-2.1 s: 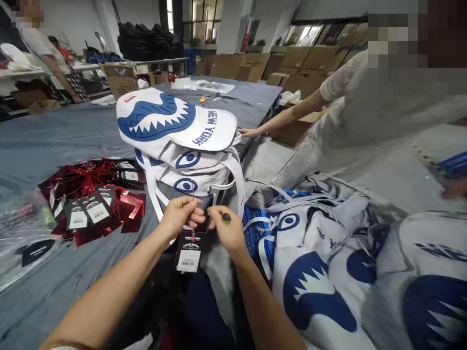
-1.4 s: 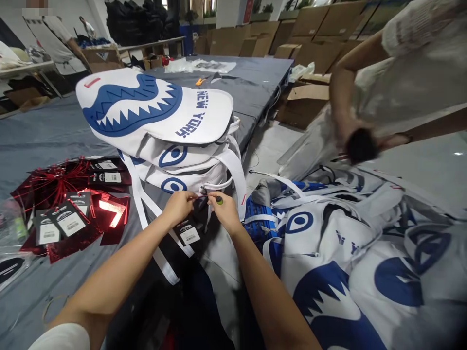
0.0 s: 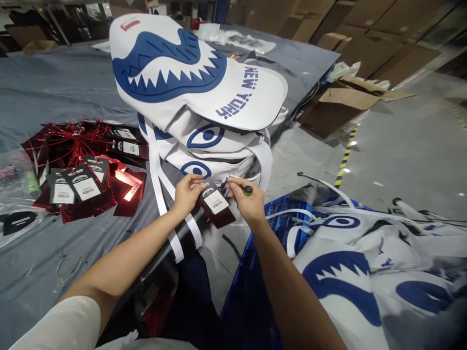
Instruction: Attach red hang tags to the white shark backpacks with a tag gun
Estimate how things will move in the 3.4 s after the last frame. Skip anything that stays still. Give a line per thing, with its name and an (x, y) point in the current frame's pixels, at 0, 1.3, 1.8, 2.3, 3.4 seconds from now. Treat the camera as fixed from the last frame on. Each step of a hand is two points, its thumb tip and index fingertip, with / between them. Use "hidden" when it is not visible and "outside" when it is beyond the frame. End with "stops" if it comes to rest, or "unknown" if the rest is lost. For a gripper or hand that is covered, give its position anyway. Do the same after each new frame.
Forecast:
green pen-shaped tool: (247, 190) (246, 189) (239, 195) (228, 201) (239, 194)
red and black hang tag: (216, 204) (225, 206) (229, 207) (222, 208) (228, 208)
left hand: (207, 184)/(203, 180) (224, 187)/(224, 187) (221, 192)/(222, 193) (218, 193)/(217, 195) (223, 195)/(224, 192)
right hand: (230, 182)/(227, 180) (228, 186)/(227, 189) (229, 190)/(224, 195) (220, 194)/(222, 198) (227, 193)/(227, 192)

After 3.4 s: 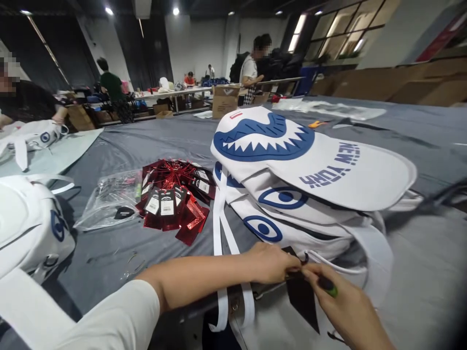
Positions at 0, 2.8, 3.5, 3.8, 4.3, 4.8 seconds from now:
green pen-shaped tool: (327, 286) hidden (185, 184) (233, 223) (347, 245) (355, 211)
red and black hang tag: (301, 297) (279, 265) stops
red and black hang tag: hidden hidden hidden (208, 235) (241, 231) (270, 228)
left hand: (299, 274)/(300, 270) (192, 182)/(194, 179) unknown

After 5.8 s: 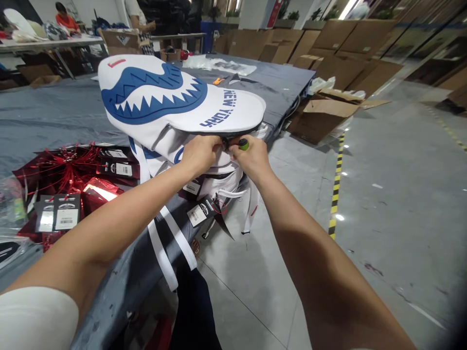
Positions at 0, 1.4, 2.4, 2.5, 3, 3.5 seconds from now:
green pen-shaped tool: (243, 145) (250, 155) (246, 153) (247, 151) (246, 154) (233, 165)
red and black hang tag: (193, 187) (211, 175) (219, 189) (213, 198) (219, 183) hidden
left hand: (215, 148)/(223, 146) (212, 153)/(212, 151) (231, 167)/(225, 173) (228, 170)/(223, 174) (215, 160)/(217, 161) (216, 164)/(216, 165)
right hand: (232, 148)/(229, 146) (231, 153)/(230, 156) (229, 152)/(229, 155) (228, 150)/(229, 153) (228, 154)/(227, 157) (229, 164)/(220, 163)

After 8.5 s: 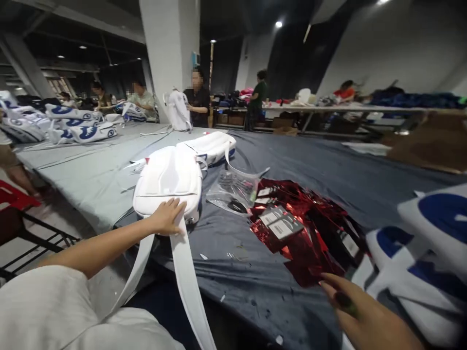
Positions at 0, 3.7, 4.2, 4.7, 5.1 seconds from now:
white shark backpack: (169, 185) (176, 219) (173, 215) (166, 229) (158, 242)
left hand: (184, 231)/(189, 202) (206, 243)/(199, 228) (207, 245)/(199, 227) (193, 181)/(189, 187) (192, 193)/(199, 187)

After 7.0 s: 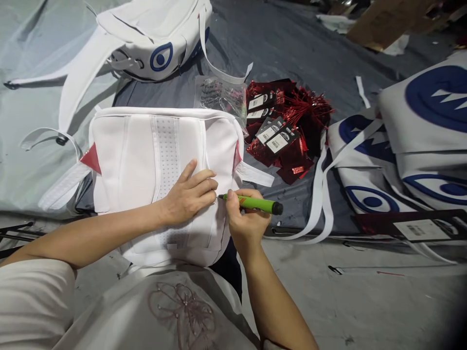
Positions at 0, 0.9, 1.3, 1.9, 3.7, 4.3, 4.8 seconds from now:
green pen-shaped tool: (252, 203) (253, 188) (254, 194) (255, 194) outside (245, 244) (248, 226)
white shark backpack: (165, 187) (163, 177) (164, 175) (164, 174) (208, 321) (202, 244) (215, 235)
left hand: (213, 195)/(210, 198) (214, 194)/(210, 197) (214, 194)/(210, 196) (212, 195)/(211, 196) (248, 312)/(213, 277) (215, 185)/(236, 154) (210, 189)/(243, 144)
right hand: (231, 190)/(232, 197) (229, 184)/(232, 192) (231, 187)/(233, 195) (230, 185)/(232, 194) (291, 318)/(310, 310) (232, 234)/(235, 225) (233, 221)/(239, 198)

